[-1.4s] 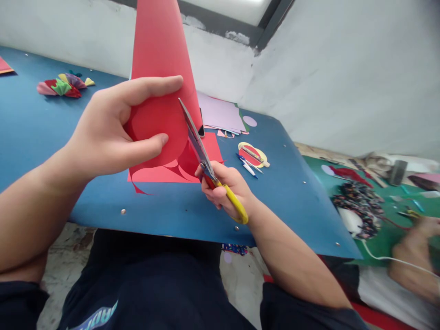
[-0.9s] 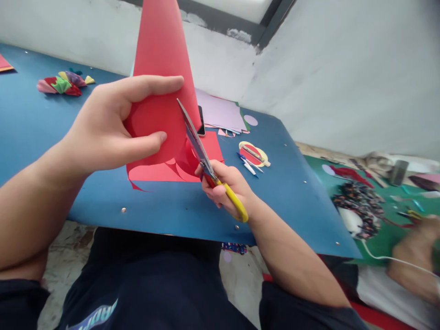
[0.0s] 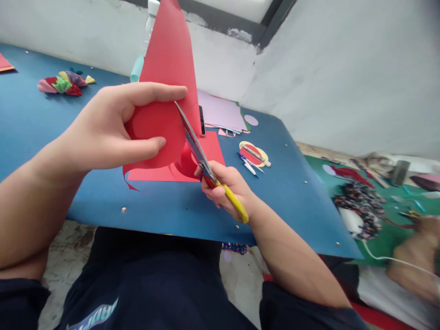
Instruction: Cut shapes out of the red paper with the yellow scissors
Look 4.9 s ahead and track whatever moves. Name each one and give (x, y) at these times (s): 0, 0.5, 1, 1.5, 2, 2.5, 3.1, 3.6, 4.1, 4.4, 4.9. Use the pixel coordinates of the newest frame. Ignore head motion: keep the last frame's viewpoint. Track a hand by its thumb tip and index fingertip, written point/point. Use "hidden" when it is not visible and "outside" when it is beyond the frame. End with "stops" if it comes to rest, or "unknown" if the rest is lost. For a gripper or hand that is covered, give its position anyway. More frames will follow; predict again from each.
yellow-handled scissors: (208, 171) (208, 171) (206, 171) (206, 172) (206, 172) (205, 173) (205, 175) (210, 176) (210, 175) (209, 176) (214, 179)
red paper sheet with cutouts: (165, 104) (165, 105) (165, 107) (165, 110) (167, 107) (167, 115) (168, 118) (165, 127) (164, 130) (165, 130) (172, 124)
left hand: (165, 148)/(180, 94) (163, 151)/(181, 95) (162, 150)/(185, 98) (160, 154)/(183, 97) (156, 152)/(187, 98) (155, 151)/(191, 100) (154, 150)/(192, 104) (157, 150)/(191, 103) (164, 143)/(186, 105) (161, 145)/(188, 106) (161, 153)/(195, 107)
right hand: (207, 192)/(195, 178) (206, 191)/(195, 179) (203, 191)/(192, 177) (206, 193)/(191, 178) (207, 193)/(193, 179) (207, 194)/(193, 180) (209, 197)/(194, 183) (212, 195)/(195, 180) (213, 196)/(194, 179) (212, 199)/(195, 180) (220, 203)/(194, 182)

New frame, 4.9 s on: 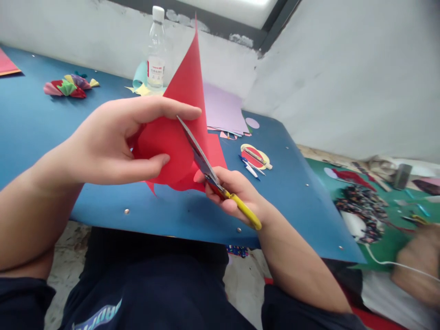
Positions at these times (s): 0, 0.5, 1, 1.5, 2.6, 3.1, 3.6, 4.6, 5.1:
yellow-handled scissors: (216, 182) (215, 185) (212, 186) (213, 186) (213, 187) (210, 189) (245, 167) (238, 162) (241, 162)
red paper sheet with cutouts: (176, 130) (174, 136) (172, 139) (173, 138) (175, 145) (177, 133) (280, 58) (382, 112) (387, 120)
left hand: (165, 158)/(199, 114) (159, 158)/(209, 119) (157, 158)/(199, 123) (160, 156)/(195, 121) (160, 158)/(194, 129) (157, 163)/(202, 134) unknown
right hand: (222, 207)/(196, 185) (222, 210)/(194, 186) (217, 209)/(194, 187) (220, 208)/(196, 189) (219, 208)/(194, 189) (215, 221)/(190, 189) (247, 200)/(216, 162) (242, 191)/(208, 159) (245, 194)/(217, 159)

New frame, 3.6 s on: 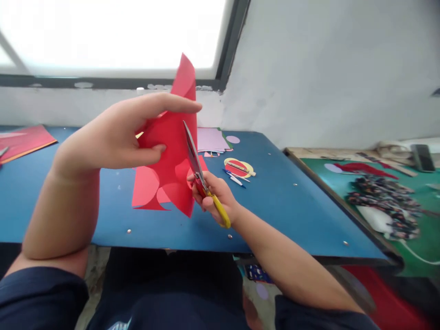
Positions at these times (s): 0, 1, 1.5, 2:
red paper sheet with cutouts: (175, 138) (236, 146) (235, 150) (224, 141)
left hand: (160, 147)/(202, 111) (165, 127)/(181, 117) (168, 126)/(184, 118) (165, 129)/(183, 114)

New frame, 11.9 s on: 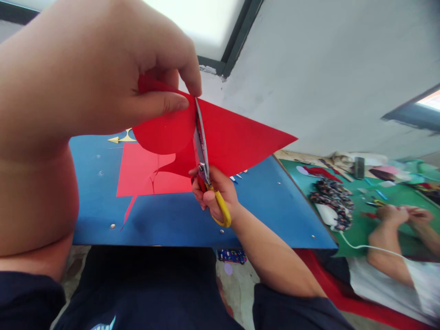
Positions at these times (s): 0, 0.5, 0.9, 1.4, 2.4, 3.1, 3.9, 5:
red paper sheet with cutouts: (211, 134) (210, 134) (209, 133) (207, 134) (206, 132) (206, 133) (204, 133) (203, 128)
left hand: (169, 95)/(178, 93) (166, 94)/(176, 93) (172, 97)/(174, 94) (176, 94)/(176, 97) (169, 91)/(174, 103) (176, 93)/(174, 98) (171, 96)/(172, 101) (181, 97)/(174, 99)
right hand: (203, 196)/(189, 174) (202, 195)/(189, 174) (202, 194)/(188, 174) (196, 193)/(187, 173) (192, 191)/(186, 173) (193, 191)/(186, 173) (190, 191)/(186, 173) (187, 190)/(186, 173)

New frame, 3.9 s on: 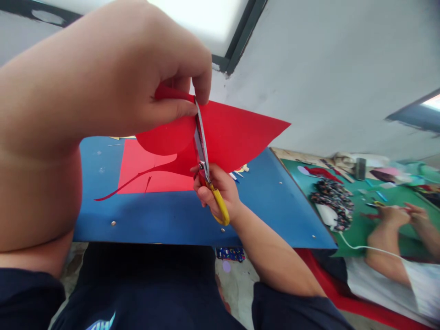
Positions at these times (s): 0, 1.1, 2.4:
left hand: (180, 96)/(179, 100) (190, 97)/(181, 99) (173, 97)/(182, 102)

